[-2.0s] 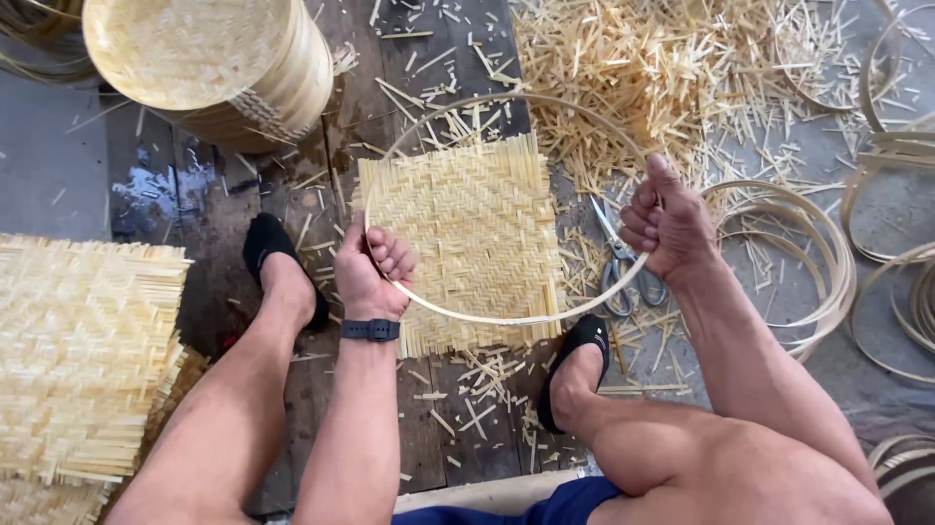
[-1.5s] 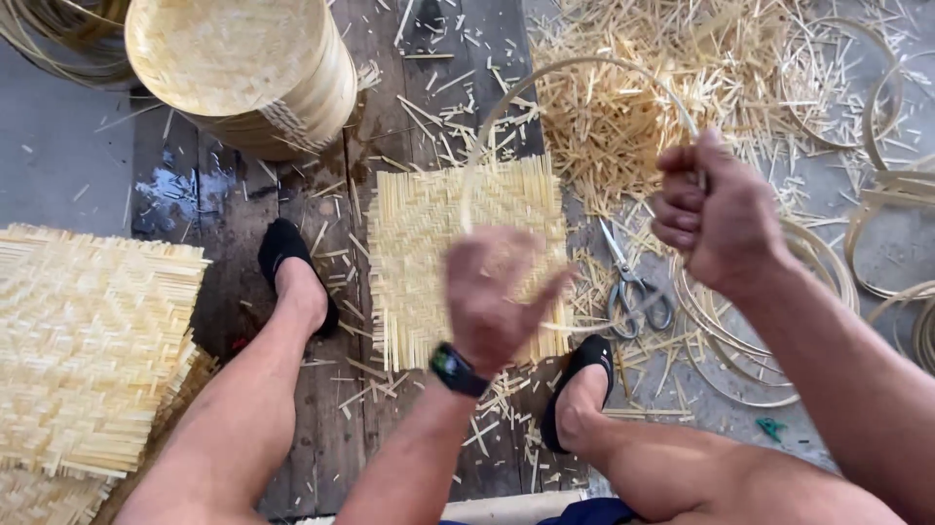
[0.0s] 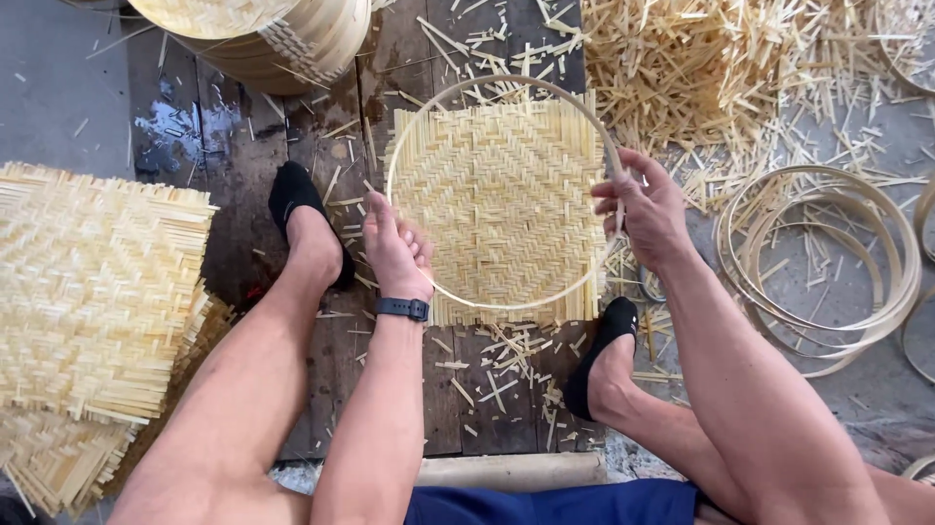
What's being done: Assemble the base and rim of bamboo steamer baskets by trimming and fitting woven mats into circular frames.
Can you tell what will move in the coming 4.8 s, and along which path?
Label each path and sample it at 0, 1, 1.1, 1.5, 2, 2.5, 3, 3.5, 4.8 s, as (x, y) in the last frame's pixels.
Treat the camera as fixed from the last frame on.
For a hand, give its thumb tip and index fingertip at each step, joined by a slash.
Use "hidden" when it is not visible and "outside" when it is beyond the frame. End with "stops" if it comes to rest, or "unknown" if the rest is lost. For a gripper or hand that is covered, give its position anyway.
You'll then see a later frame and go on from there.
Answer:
thin bamboo hoop: (504, 193) (492, 205) (491, 205) (494, 212) (492, 215) (508, 217) (497, 213) (494, 221) (478, 238)
woven bamboo mat: (497, 211) (497, 211) (497, 211) (497, 211) (497, 211) (505, 215) (497, 220) (494, 225) (478, 239)
left hand: (366, 196)/(395, 213) (406, 225)/(398, 221) (406, 223)/(395, 221) (409, 235)/(401, 233) (411, 233)/(394, 226) (483, 127)/(493, 129) (489, 113)/(483, 132) (487, 113)/(478, 142) (378, 215)/(393, 226)
right hand: (617, 169)/(616, 153) (581, 195)/(589, 185) (580, 194)/(590, 184) (584, 203)/(592, 194) (578, 209)/(590, 196) (474, 291)/(457, 253) (507, 123)/(506, 126) (563, 143)/(561, 183) (576, 230)/(574, 241)

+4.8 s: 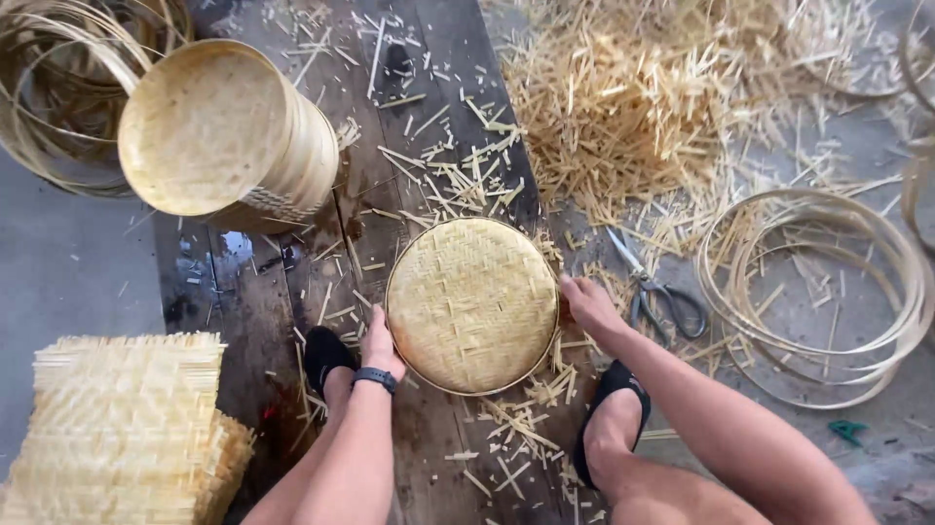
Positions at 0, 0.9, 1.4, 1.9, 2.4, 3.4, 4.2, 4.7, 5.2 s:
thin bamboo hoop: (473, 306) (515, 315) (501, 309) (500, 309) (504, 316) (495, 315) (498, 317) (497, 322) (495, 325)
woven bamboo mat: (473, 306) (512, 315) (501, 309) (500, 309) (504, 316) (495, 316) (498, 317) (497, 323) (495, 325)
round wooden mold with square base: hidden (516, 315) (501, 309) (500, 309) (503, 316) (495, 315) (497, 317) (497, 322) (495, 325)
metal scissors: (652, 289) (652, 289) (651, 300) (600, 285) (585, 265) (587, 272) (570, 264) (568, 263) (583, 277)
left hand: (379, 305)/(396, 310) (465, 293)/(410, 286) (550, 303)/(505, 256) (548, 320)/(518, 266) (550, 334)/(525, 273) (552, 311)/(491, 282) (544, 351)/(510, 292) (525, 376)/(518, 305) (511, 389)/(518, 315)
right hand: (559, 282)/(563, 290) (626, 283)/(641, 270) (659, 333)/(665, 323) (606, 307)/(628, 284) (605, 282)/(619, 261) (612, 285)/(623, 266) (591, 285)/(608, 254) (592, 278)/(602, 256) (589, 292)/(615, 275)

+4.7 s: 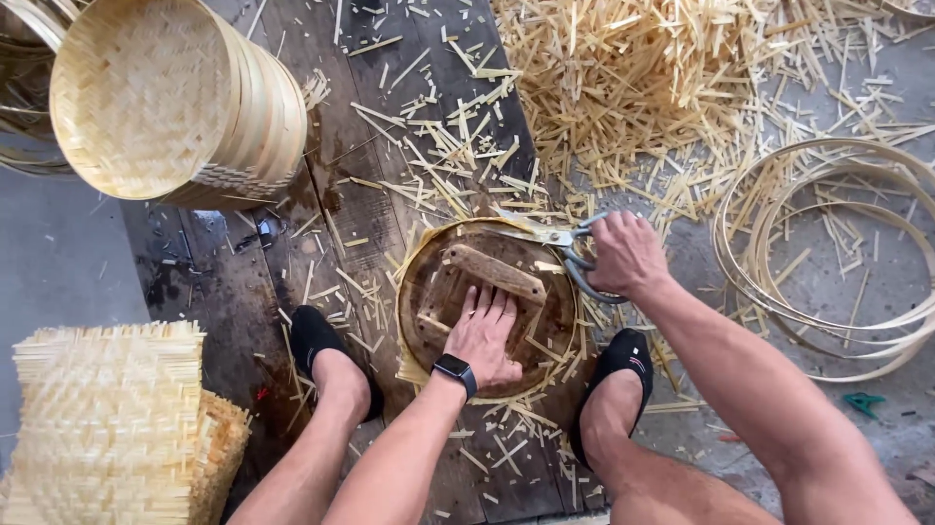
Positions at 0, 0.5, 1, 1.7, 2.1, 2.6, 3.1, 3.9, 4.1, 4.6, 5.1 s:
metal scissors: (570, 242) (585, 258) (569, 247) (589, 251) (586, 248) (591, 248) (585, 252) (562, 238) (596, 245) (599, 250) (600, 252)
left hand: (517, 369)/(511, 292) (501, 380)/(511, 301) (542, 306)/(469, 261) (526, 340)/(492, 265) (527, 354)/(507, 274) (524, 355)/(518, 286) (552, 333)/(485, 282) (537, 356)/(500, 282) (515, 371)/(505, 293) (506, 395)/(511, 310) (481, 396)/(511, 324)
right hand: (595, 260)/(608, 235) (591, 277)/(622, 258) (584, 277)/(606, 237) (614, 263)/(622, 248) (617, 252)/(624, 237) (615, 262)/(629, 250) (617, 257)/(623, 242) (584, 245)/(606, 227) (622, 250)/(634, 243) stops

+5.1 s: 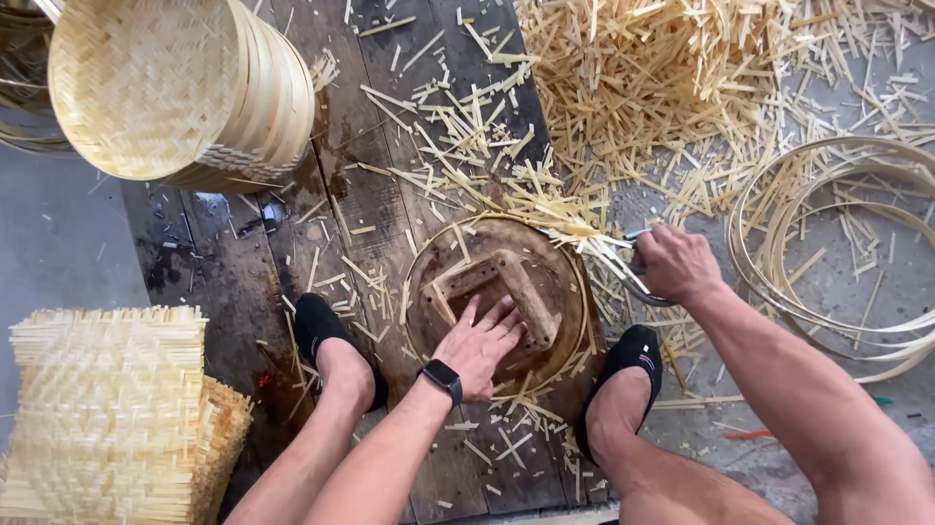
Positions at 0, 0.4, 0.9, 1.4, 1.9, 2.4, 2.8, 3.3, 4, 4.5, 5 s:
thin bamboo hoop: (497, 306) (496, 309) (490, 309) (499, 313) (520, 306) (506, 314) (489, 332) (489, 310) (502, 341) (544, 420) (392, 311)
woven bamboo mat: hidden hidden hidden hidden hidden hidden hidden hidden hidden (550, 420) (392, 311)
round wooden mold with square base: (495, 306) (494, 309) (490, 310) (494, 319) (494, 319) (494, 318) (491, 326) (498, 301) (502, 312) (601, 362) (560, 324)
metal scissors: (611, 252) (587, 248) (572, 238) (660, 223) (689, 241) stops
left hand: (487, 394)/(520, 324) (479, 386)/(518, 328) (470, 383)/(509, 339) (494, 222)/(488, 219) (533, 225)/(514, 229) (424, 261)/(416, 270) (414, 279)/(410, 281) (433, 338)/(438, 342) (446, 353)/(445, 355) (459, 351)/(437, 300) (255, 256)/(281, 252)
right hand: (635, 256)/(650, 251) (608, 250)/(622, 230) (583, 248)/(607, 228) (655, 269)/(693, 235) (590, 297)/(593, 299) (578, 331)/(588, 326) (574, 339)/(580, 336) (585, 327)/(585, 317) (579, 311)/(587, 289) (671, 281)/(591, 284) (635, 301)/(572, 304)

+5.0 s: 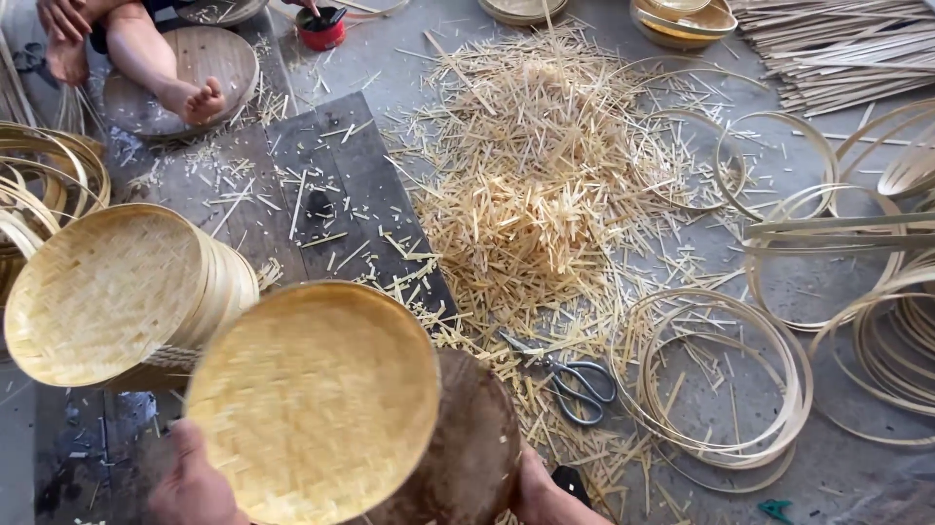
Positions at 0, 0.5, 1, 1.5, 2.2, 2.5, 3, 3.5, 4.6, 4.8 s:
thin bamboo hoop: (311, 404) (375, 461) (313, 396) (22, 324) (36, 342) stops
woven bamboo mat: (311, 404) (375, 461) (313, 396) (22, 324) (36, 342) stops
round wooden mold with square base: (446, 445) (484, 502) (409, 470) (383, 462) stops
woven bamboo mat: outside outside outside outside outside outside outside (333, 466) (451, 443) (412, 426)
left hand: (185, 427)/(205, 429) (472, 467)/(418, 424) (357, 482)/(367, 461) (154, 368)/(171, 338) outside outside outside outside outside/(451, 519) (358, 487)/(349, 495)
right hand: (513, 433)/(470, 452) (520, 498)/(515, 512) (524, 478)/(519, 493) (547, 479)/(543, 497) (529, 481)/(530, 497) (522, 480)/(521, 493) (523, 466)/(521, 479) (530, 401)/(488, 421) (419, 510)/(410, 464) (430, 502)/(429, 470)

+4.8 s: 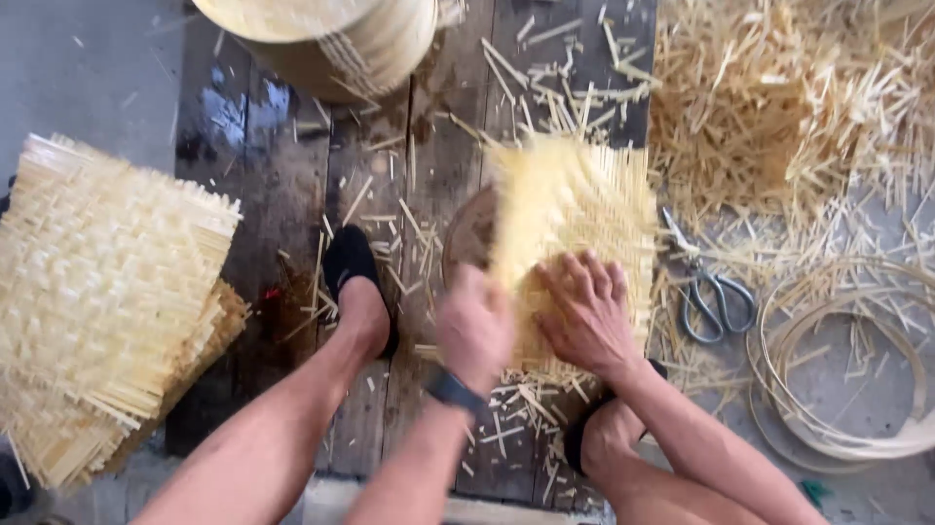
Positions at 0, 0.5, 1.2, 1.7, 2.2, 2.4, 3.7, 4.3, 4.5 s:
woven bamboo mat: (570, 255) (541, 270) (534, 268) (555, 285) stops
thin bamboo hoop: hidden (910, 353) (930, 347) (817, 229) (611, 285) (624, 276) (541, 280) stops
left hand: (499, 287)/(490, 290) (464, 266)/(453, 257) (464, 266)/(450, 255) (543, 193)/(572, 194) (432, 195)/(445, 221) (445, 201)/(462, 225) (448, 268)/(438, 262) stops
right hand: (549, 330)/(559, 302) (683, 296)/(712, 274) (873, 401)/(869, 389) (819, 392)/(776, 357) (793, 233)/(761, 189) (809, 228)/(788, 181) (631, 276)/(642, 261) (636, 271)/(645, 265) (634, 273)/(645, 269)

